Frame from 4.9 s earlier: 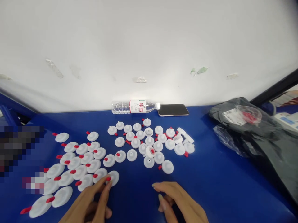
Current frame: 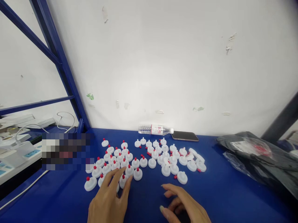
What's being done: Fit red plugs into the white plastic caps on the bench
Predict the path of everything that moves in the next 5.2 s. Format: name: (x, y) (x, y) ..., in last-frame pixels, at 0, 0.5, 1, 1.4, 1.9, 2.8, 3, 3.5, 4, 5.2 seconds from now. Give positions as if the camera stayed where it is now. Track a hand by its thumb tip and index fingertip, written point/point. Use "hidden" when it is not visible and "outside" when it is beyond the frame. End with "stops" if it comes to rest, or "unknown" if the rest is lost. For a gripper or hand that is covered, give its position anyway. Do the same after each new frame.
white plastic cap: (137, 144) (138, 144) (147, 133) (153, 122) (162, 126) (162, 130) (161, 130) (159, 128) (155, 128) hidden
small red plug: hidden hidden (141, 145) (141, 145) (141, 145) (148, 131) (150, 128) (152, 128) hidden hidden
left hand: (126, 177)/(125, 170) (141, 141)/(140, 138) (145, 132)/(144, 133) (150, 121)/(148, 122) (142, 147)/(140, 144) (146, 137)/(146, 137) (148, 131)/(148, 132) (151, 128)/(152, 130) (149, 128)/(150, 130) unknown

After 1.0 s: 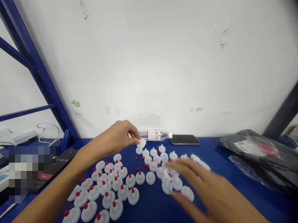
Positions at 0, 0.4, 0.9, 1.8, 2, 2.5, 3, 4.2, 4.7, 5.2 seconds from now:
white plastic cap: (142, 143) (147, 129) (159, 133) (159, 138) (158, 138) (154, 137) (149, 137) hidden hidden (135, 168)
small red plug: (136, 159) (136, 159) (136, 159) (143, 141) (144, 137) (146, 137) hidden hidden hidden (136, 154)
white plastic cap: (154, 152) (154, 152) (154, 152) (154, 152) (154, 152) (154, 152) (154, 152) (154, 148) (160, 139) (155, 135)
left hand: (138, 142)/(138, 143) (143, 129)/(142, 129) (137, 159)/(135, 155) (140, 148)/(140, 148) (143, 141)/(143, 142) (146, 138)/(148, 139) (144, 136)/(144, 139) unknown

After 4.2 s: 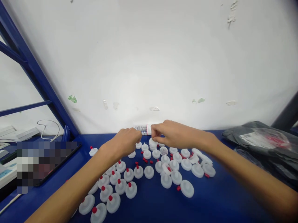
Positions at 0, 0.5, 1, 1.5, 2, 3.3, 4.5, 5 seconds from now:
white plastic cap: (153, 142) (159, 133) (153, 128) (155, 133) hidden (133, 153) stops
small red plug: hidden hidden (149, 135) hidden hidden (132, 148) stops
white plastic cap: (147, 154) (147, 154) (147, 154) (147, 154) (147, 154) (137, 137) (139, 143) (142, 144)
right hand: (157, 140)/(158, 143) (153, 138)/(155, 139) (147, 146)/(148, 130) (146, 140)/(147, 129) (151, 144)/(150, 143) (151, 150)/(153, 147) (147, 141)/(143, 142) (143, 140)/(141, 142)

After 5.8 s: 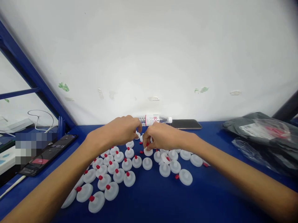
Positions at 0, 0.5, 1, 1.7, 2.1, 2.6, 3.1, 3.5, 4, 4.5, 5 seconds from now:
white plastic cap: (137, 136) (137, 136) (137, 136) (149, 121) (152, 118) (152, 120) (150, 119) (149, 120) (136, 125) (132, 138) (132, 138)
small red plug: hidden hidden hidden (141, 152) hidden hidden hidden (144, 117) hidden hidden hidden
white plastic cap: (144, 138) (144, 138) (144, 138) (144, 138) (144, 138) (144, 138) (144, 138) (144, 138) (144, 138) (147, 142) (151, 124)
left hand: (135, 136)/(139, 136) (135, 132)/(138, 132) (137, 135)/(137, 135) (142, 121)/(142, 121) unknown
right hand: (149, 151)/(147, 151) (153, 150)/(152, 152) (152, 154)/(150, 152) (147, 126)/(149, 121) (152, 121)/(151, 117) (154, 123)/(151, 118) (148, 123)/(149, 119) (146, 124)/(148, 120) (144, 127)/(146, 129) (142, 142)/(143, 138) (154, 118)/(147, 119)

